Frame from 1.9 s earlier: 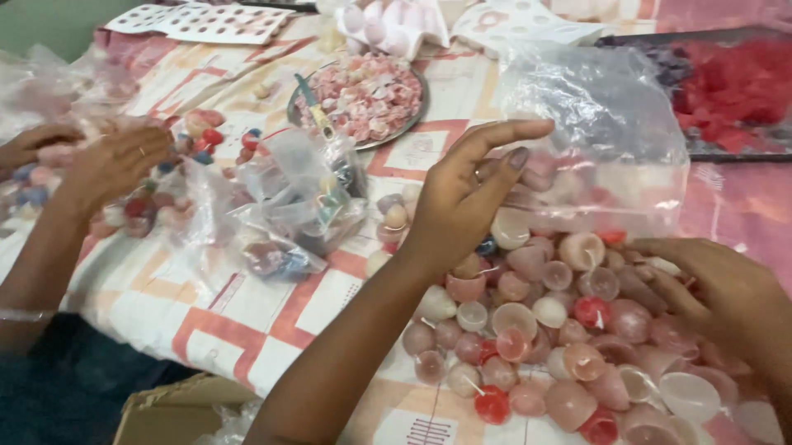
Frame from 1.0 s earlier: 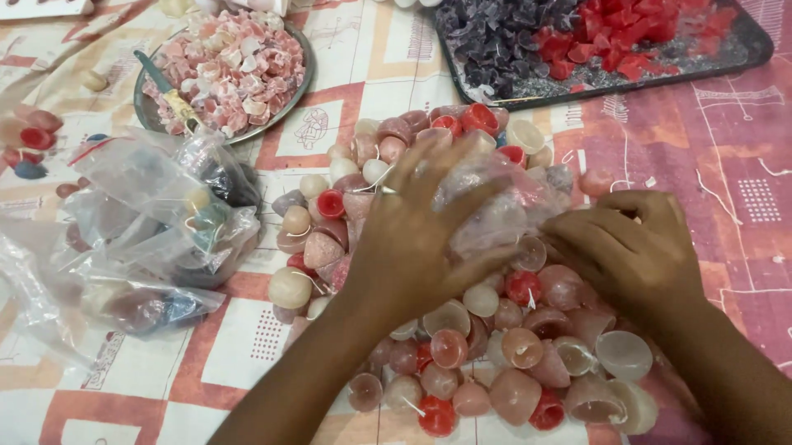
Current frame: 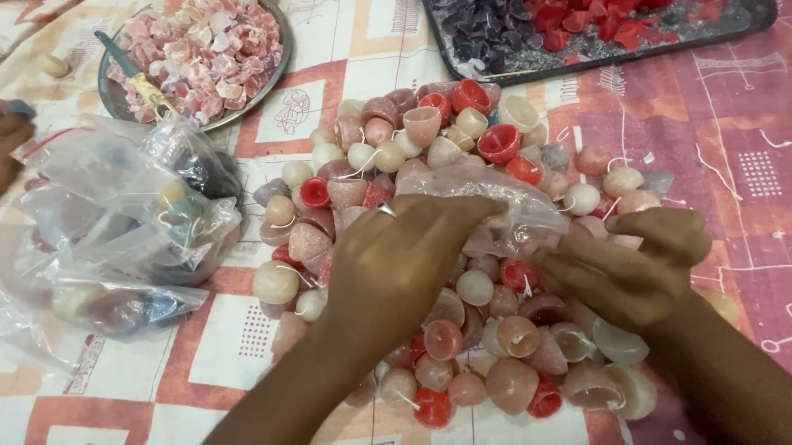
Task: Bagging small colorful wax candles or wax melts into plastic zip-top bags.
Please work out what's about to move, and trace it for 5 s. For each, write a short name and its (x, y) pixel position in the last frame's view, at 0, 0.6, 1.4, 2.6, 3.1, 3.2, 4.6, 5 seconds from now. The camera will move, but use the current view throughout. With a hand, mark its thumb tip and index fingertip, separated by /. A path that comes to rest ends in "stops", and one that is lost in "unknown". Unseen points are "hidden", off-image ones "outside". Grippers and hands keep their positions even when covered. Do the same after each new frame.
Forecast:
clear zip-top bag: (489, 208) (516, 196) (512, 219) (532, 204) (539, 200) (532, 203) (500, 188) (521, 179)
pale pink wax candle: hidden hidden hidden (636, 195) (572, 209) (542, 203) hidden hidden
left hand: (468, 230)/(481, 209) (517, 287)/(547, 232) (534, 324)/(567, 274) (464, 230)/(500, 177) (468, 237)/(504, 177) (465, 240)/(499, 172) (457, 200)/(488, 145) (451, 209)/(483, 156)
right hand: (529, 284)/(536, 265) (519, 290)/(512, 260) (499, 297)/(493, 279) (627, 209)/(622, 187) (585, 244)/(594, 193) (546, 237)/(564, 191) (522, 214)/(491, 176) (661, 111)/(651, 97)

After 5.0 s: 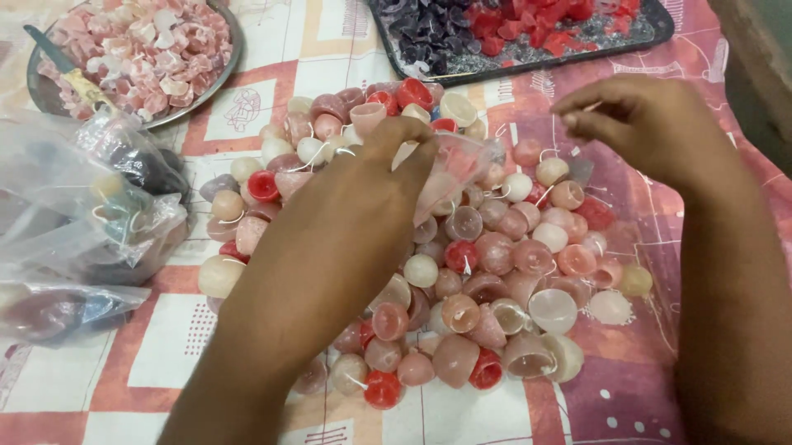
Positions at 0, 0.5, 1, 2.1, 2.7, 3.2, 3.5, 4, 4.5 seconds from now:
clear zip-top bag: (452, 171) (453, 166) (434, 177) (445, 174) (447, 173) (440, 180) (444, 166) (446, 178) (438, 177)
white wax candle: (517, 187) (515, 178) (448, 178) hidden hidden hidden hidden hidden hidden
red wax candle: (538, 195) (538, 195) (538, 195) hidden hidden (452, 183) (429, 191) hidden hidden
left hand: (387, 201)/(415, 149) (392, 207)/(422, 151) (393, 202)/(413, 143) (386, 208)/(421, 152) (392, 210)/(421, 153) (388, 208)/(422, 141) (403, 207)/(425, 146) (387, 209)/(416, 155) (398, 208)/(419, 147)
right hand: (576, 111)/(568, 98) (514, 195)/(507, 164) (473, 218)/(483, 167) (488, 154)/(479, 130) (488, 189)/(478, 145) (476, 207)/(482, 151) (459, 208)/(452, 171) (494, 201)/(484, 164) (452, 224)/(451, 168)

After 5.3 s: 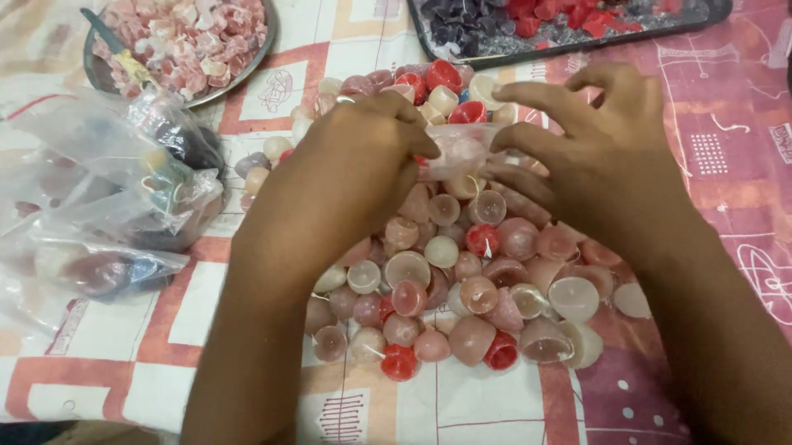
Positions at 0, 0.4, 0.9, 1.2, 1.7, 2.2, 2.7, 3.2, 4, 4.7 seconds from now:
clear zip-top bag: (460, 151) (500, 186) (489, 152) (501, 163) (502, 166) (504, 171) (503, 185) (499, 193) stops
red wax candle: (422, 159) (456, 201) (458, 167) (460, 200) (461, 206) (456, 199) (465, 216) (463, 225) hidden hidden
left hand: (408, 163)/(430, 152) (437, 174)/(400, 155) (461, 143)/(457, 128) (464, 147)/(455, 103) (466, 155)/(468, 125) (487, 182)/(483, 131) (473, 170)/(477, 157) (462, 178)/(478, 161) (489, 204)/(481, 194) (475, 204)/(481, 193)
right hand: (493, 174)/(510, 143) (548, 141)/(569, 101) (548, 137)/(561, 122) (561, 147)/(579, 111) (547, 171)/(548, 143) (543, 178)/(541, 152) (547, 166)/(543, 150) (516, 214)/(516, 173) (518, 211)/(516, 185) (519, 207)/(517, 192)

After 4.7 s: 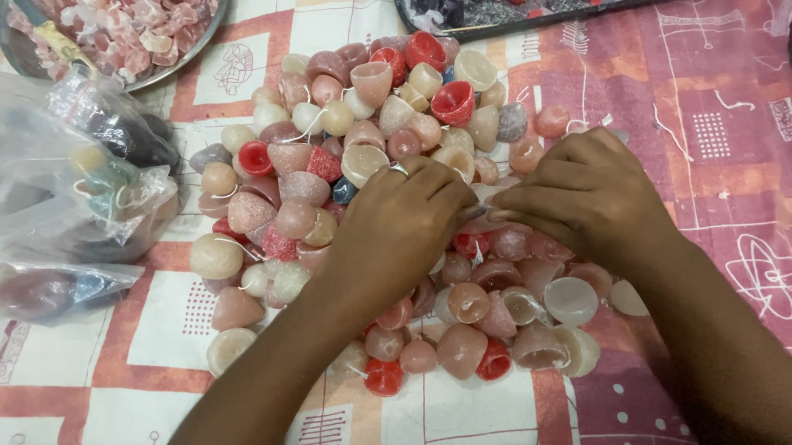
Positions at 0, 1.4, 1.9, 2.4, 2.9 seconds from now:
clear zip-top bag: (485, 208) (178, 138) (183, 138) (183, 138) hidden
round metal plate of pink wax pieces: (111, 25) (111, 25) (137, 22) (108, 14) (98, 3)
wax-coated knife with teal handle: (45, 28) (45, 28) (68, 43) (38, 15) (20, 1)
left hand: (457, 215)/(464, 203) (163, 96)/(162, 74) (199, 66)/(188, 49) (126, 56)/(112, 32) (210, 129)/(205, 113)
right hand: (507, 214)/(504, 198) (541, 187)/(533, 169) (544, 186)/(537, 168) stops

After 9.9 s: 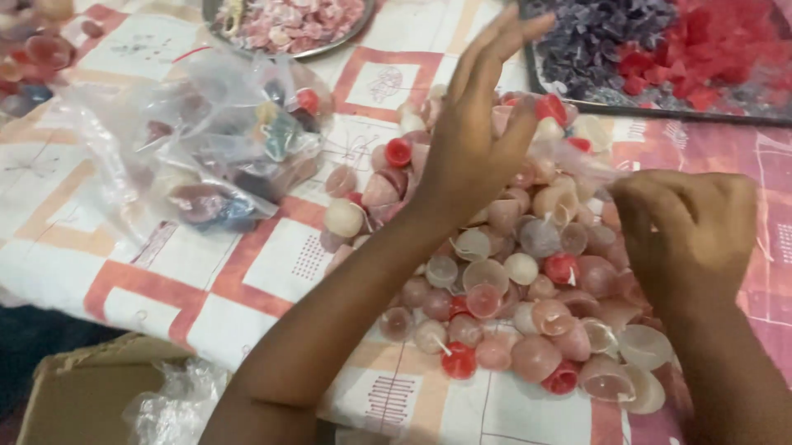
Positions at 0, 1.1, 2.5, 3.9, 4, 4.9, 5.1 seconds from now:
clear zip-top bag: (572, 163) (571, 146) (593, 158) (601, 159) (604, 160) (598, 162) (596, 151)
cream wax candle: hidden (671, 183) (671, 183) (655, 164) (681, 144) hidden hidden
left hand: (532, 94)/(536, 36) (552, 202)/(595, 156) (518, 169)/(574, 129) (525, 172)/(590, 129) (529, 176)/(588, 130) (544, 179)/(605, 131) (530, 164)/(590, 118)
right hand: (621, 188)/(625, 195) (560, 241)/(564, 213) (644, 160)/(661, 137) (668, 181)/(674, 167) (693, 160)/(707, 133) (599, 192)/(615, 170) (688, 158)/(703, 143)

